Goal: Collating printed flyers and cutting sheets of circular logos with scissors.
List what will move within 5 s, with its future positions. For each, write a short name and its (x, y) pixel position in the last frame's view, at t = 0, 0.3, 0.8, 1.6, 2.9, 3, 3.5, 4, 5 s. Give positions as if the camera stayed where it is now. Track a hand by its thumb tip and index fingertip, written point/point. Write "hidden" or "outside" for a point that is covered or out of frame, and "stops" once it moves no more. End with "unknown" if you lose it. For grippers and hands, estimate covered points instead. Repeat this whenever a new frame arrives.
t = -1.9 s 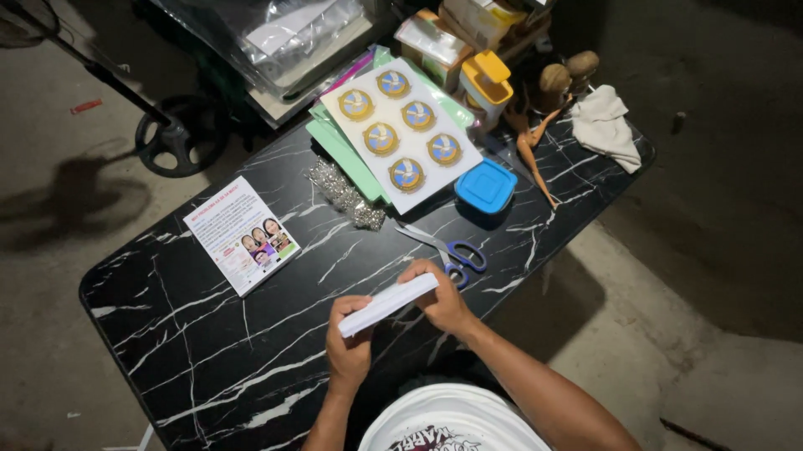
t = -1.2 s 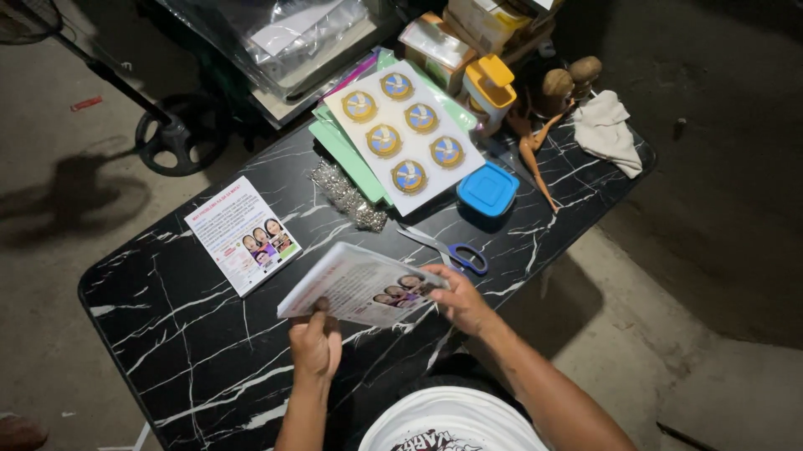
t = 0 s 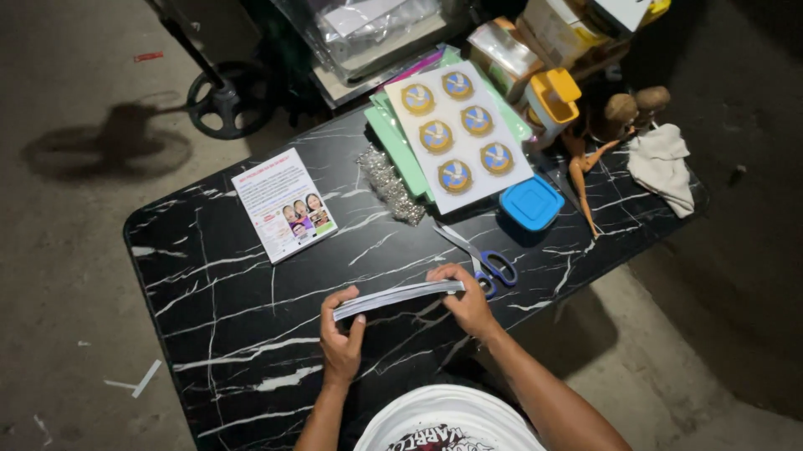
stack of printed flyers: (399, 296) (394, 296) (399, 298) (398, 306) (361, 306) (357, 315) (371, 308) (352, 304) (331, 295)
left hand: (361, 315)/(351, 293) (344, 299)/(347, 294) (350, 300)/(356, 302) (347, 311)/(354, 311) (297, 325)/(313, 319) (320, 353)/(312, 319) (335, 332)/(333, 312) (325, 323)/(315, 311) (306, 322)/(293, 304)
right hand: (445, 300)/(437, 283) (442, 278)/(433, 279) (443, 280)/(437, 285) (441, 305)/(442, 289) (411, 300)/(396, 286) (401, 303)/(387, 287) (399, 299)/(391, 274) (368, 305)/(365, 295) (405, 302)/(387, 278)

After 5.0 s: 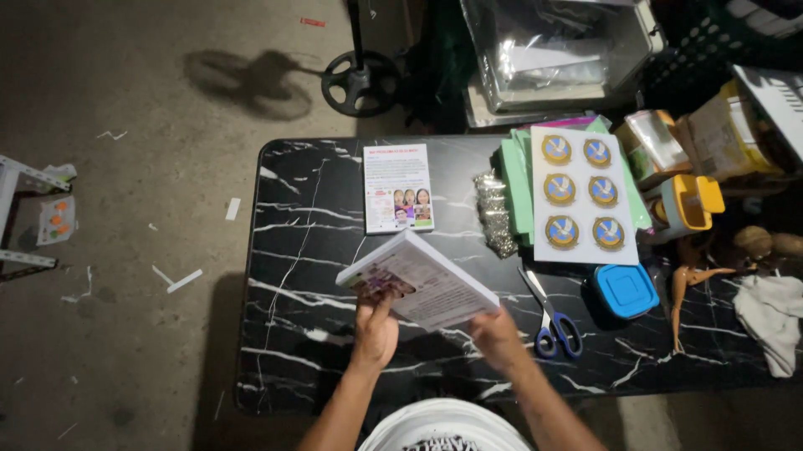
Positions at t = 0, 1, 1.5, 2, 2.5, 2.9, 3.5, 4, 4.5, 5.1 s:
stack of printed flyers: (417, 281) (431, 288) (431, 285) (436, 289) (432, 287) (432, 292) (428, 294) (428, 293) (416, 289) (427, 293)
left hand: (390, 293)/(384, 273) (384, 302)/(379, 275) (384, 287)/(388, 279) (379, 283)/(390, 282) (387, 281)/(387, 284) (385, 281)/(388, 288) (388, 283)/(388, 289) (388, 282)/(388, 289) (396, 293)/(399, 280) (406, 298)/(401, 292)
right hand: (479, 317)/(468, 289) (468, 288)/(472, 281) (467, 287)/(472, 280) (475, 293)/(477, 282) (485, 284)/(477, 278) (479, 272)/(474, 283) (487, 263)/(486, 240) (429, 301)/(427, 290) (444, 289)/(436, 273) (441, 299)/(443, 285)

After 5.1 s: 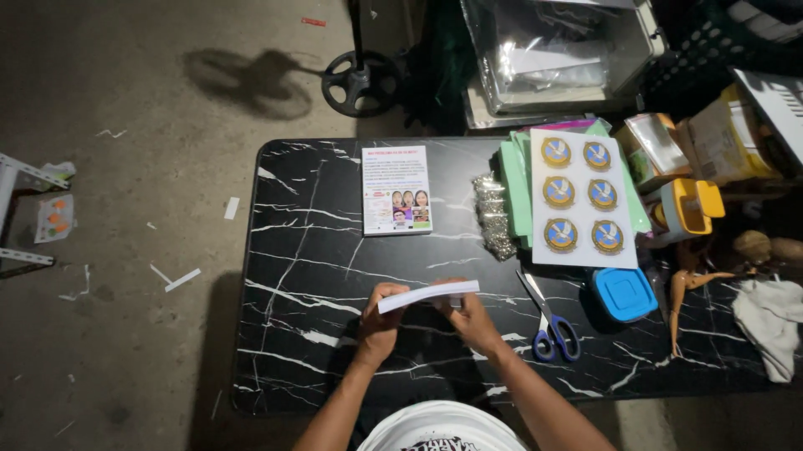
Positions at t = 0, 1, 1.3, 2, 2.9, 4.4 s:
stack of printed flyers: (428, 294) (421, 297) (424, 301) (398, 300) (427, 298) (318, 188)
left hand: (406, 299)/(402, 294) (379, 306)/(375, 297) (382, 313)/(381, 300) (374, 304)/(343, 279) (407, 304)/(398, 298) (298, 183)/(300, 182)
right hand: (442, 300)/(444, 287) (471, 300)/(463, 288) (466, 311)/(466, 288) (438, 306)/(423, 298) (436, 303)/(442, 296) (409, 285)/(410, 279)

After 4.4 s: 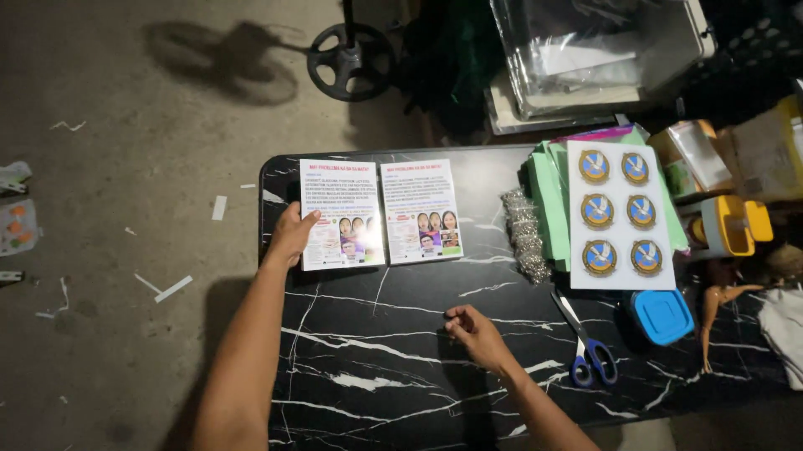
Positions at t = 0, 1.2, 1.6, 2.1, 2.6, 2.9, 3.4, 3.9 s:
sheet of circular logos: (619, 212) (619, 212) (619, 212) (619, 212) (620, 206) (623, 209) (619, 210) (636, 207)
left hand: (319, 212)/(319, 209) (324, 217)/(302, 201) (415, 314)/(403, 294) (584, 308)/(576, 285) (593, 293)/(572, 266) (596, 295)/(577, 269) (589, 292)/(573, 267) (613, 268)/(597, 256)
right hand: (449, 326)/(448, 317) (461, 322)/(462, 313) (611, 297)/(620, 276) (677, 280)/(701, 271) (677, 276)/(694, 270) (676, 276)/(701, 265) (675, 279)/(694, 268) (685, 287)/(713, 271)

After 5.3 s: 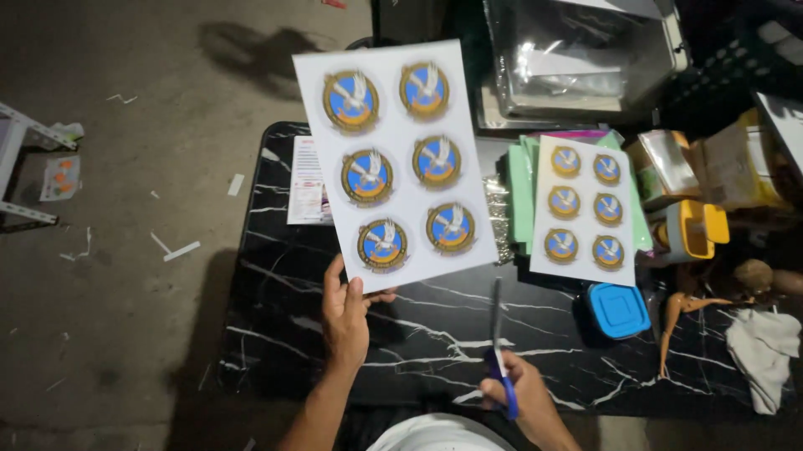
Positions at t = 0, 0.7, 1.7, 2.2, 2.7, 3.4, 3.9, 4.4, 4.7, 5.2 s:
sheet of circular logos: (399, 165) (405, 168) (430, 179) (442, 191) (458, 214) (454, 217) (465, 237) (468, 259) (467, 259) (467, 285)
blue-handled scissors: (497, 351) (425, 341) (434, 334) (440, 325) (453, 318) (454, 315) (467, 303) (476, 292) (477, 293) (491, 302)
left hand: (357, 278)/(352, 252) (337, 305)/(335, 274) (351, 305)/(351, 274) (359, 315)/(358, 284) (370, 324)/(372, 295) (373, 330)/(372, 298) (378, 342)/(379, 309) (379, 353)/(387, 321) (381, 352)/(389, 322) (378, 369)/(387, 343)
right hand: (483, 378)/(488, 368) (402, 386)/(413, 372) (411, 373)/(419, 372) (415, 360)/(422, 361) (428, 348)/(424, 342) (427, 341)/(427, 333) (439, 329)/(431, 311) (449, 319)/(440, 297) (448, 318)/(442, 303) (460, 323)/(457, 299)

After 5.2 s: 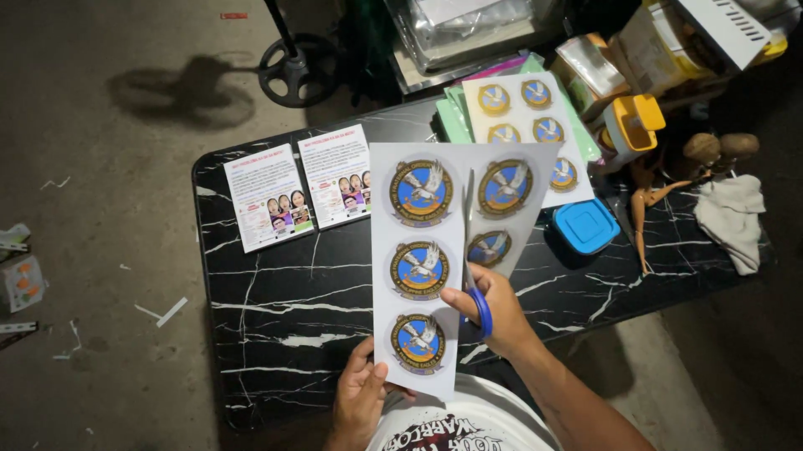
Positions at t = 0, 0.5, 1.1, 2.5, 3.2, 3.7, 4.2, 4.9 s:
sheet of circular logos: (445, 257) (408, 270) (396, 266) (365, 278) (368, 281) (376, 292) (371, 299) (357, 312)
blue-handled scissors: (469, 266) (442, 247) (436, 256) (431, 306) (432, 304) (429, 303) (413, 303) (423, 270)
left hand: (381, 363)/(385, 336) (382, 343)/(384, 320) (366, 332)/(368, 310) (275, 302)/(293, 283) (279, 305)/(299, 288) (291, 311)/(311, 298) (300, 318)/(318, 306) (304, 323)/(321, 307)
right hand: (443, 295)/(435, 273) (423, 256)/(425, 275) (420, 261)/(426, 272) (432, 346)/(442, 341) (433, 343)/(445, 340) (426, 336)/(441, 337) (408, 327)/(419, 332) (410, 299)/(413, 293)

